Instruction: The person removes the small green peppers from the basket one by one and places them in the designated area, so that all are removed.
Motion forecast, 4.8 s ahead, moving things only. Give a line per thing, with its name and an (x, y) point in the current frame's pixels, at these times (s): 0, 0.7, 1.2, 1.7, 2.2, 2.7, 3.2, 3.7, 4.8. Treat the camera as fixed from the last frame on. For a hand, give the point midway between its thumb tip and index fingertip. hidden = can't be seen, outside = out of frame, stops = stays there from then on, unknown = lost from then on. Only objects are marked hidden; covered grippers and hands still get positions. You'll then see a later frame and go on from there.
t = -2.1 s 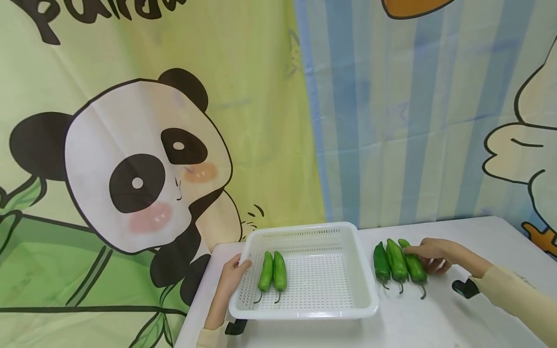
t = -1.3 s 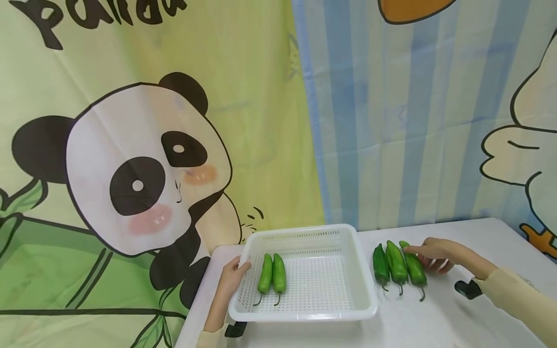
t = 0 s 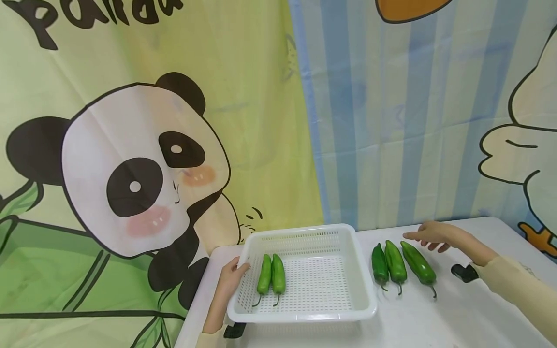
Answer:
right hand: (412, 240) (398, 237) (377, 241) (358, 240) (340, 236) (321, 237) (302, 240) (290, 249) (278, 273)

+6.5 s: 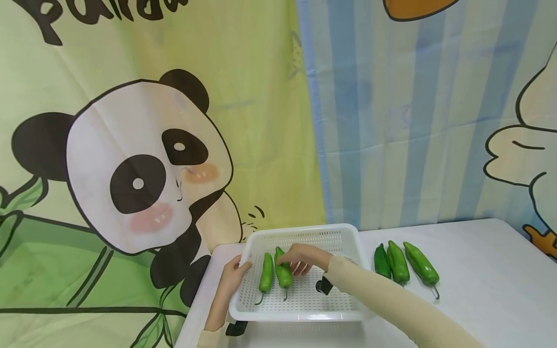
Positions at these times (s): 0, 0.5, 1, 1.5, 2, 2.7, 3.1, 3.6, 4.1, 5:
green pepper: (283, 269) (286, 266) (290, 255) (305, 250) (322, 251) (352, 252) (372, 261) (398, 266) (422, 261) (446, 263)
right hand: (280, 268) (282, 266) (287, 253) (302, 247) (318, 249) (347, 248) (368, 255) (394, 258) (418, 255) (447, 252)

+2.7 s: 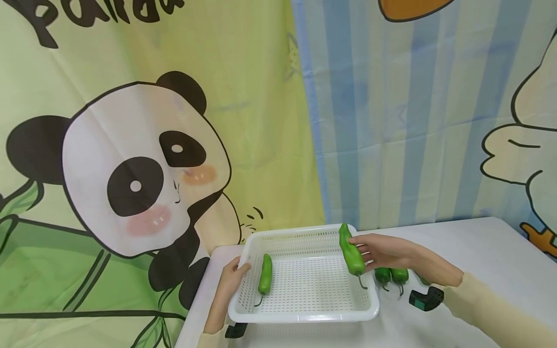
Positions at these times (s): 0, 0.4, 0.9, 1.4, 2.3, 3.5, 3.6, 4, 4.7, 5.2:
green pepper: (351, 252) (370, 261) (395, 263) (420, 258) (444, 262) (435, 266) stops
right hand: (346, 248) (367, 255) (392, 258) (416, 254) (446, 251) (431, 261) (430, 261) (432, 258) (425, 246) (400, 243)

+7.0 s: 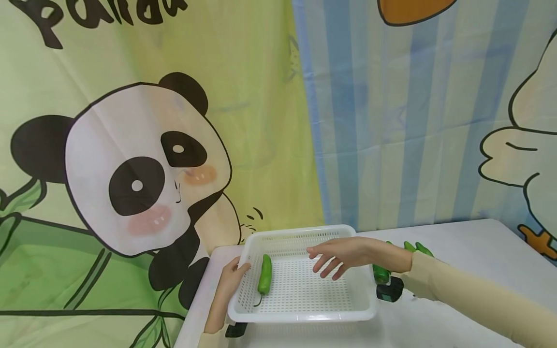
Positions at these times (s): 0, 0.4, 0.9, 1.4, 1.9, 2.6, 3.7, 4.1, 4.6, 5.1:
green pepper: (265, 275) (265, 275) (265, 275) (265, 275) (265, 275) (264, 275) (264, 276) (265, 277) (269, 273) (277, 268)
right hand: (307, 258) (296, 263) (277, 266) (270, 276) (265, 279) (263, 280) (262, 279) (264, 279) (267, 276) (274, 270)

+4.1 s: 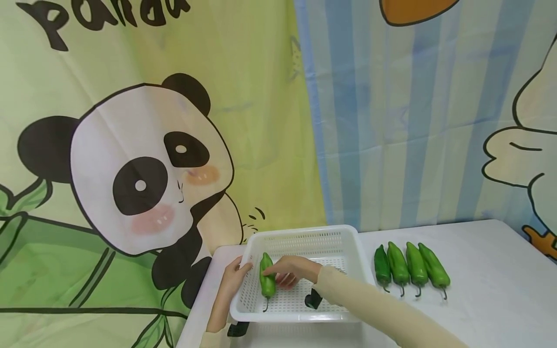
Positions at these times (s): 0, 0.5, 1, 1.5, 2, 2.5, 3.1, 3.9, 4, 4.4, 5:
green pepper: (267, 276) (271, 273) (279, 268) (294, 269) (310, 267) (325, 263) (338, 257) (359, 256) (362, 257) (379, 257) (403, 259)
right hand: (266, 279) (269, 276) (276, 270) (293, 271) (309, 269) (323, 266) (337, 259) (358, 258) (362, 258) (381, 257) (413, 261)

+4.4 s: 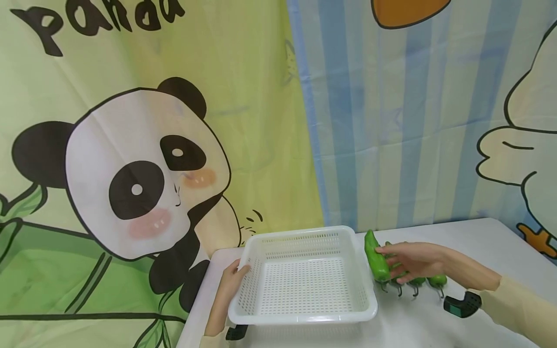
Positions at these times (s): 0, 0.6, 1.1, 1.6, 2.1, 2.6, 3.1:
green pepper: (376, 257) (400, 259) (421, 256) (445, 257) (454, 267) (450, 267) hidden
right hand: (378, 257) (409, 260) (424, 254) (448, 253) (452, 266) (449, 267) unknown

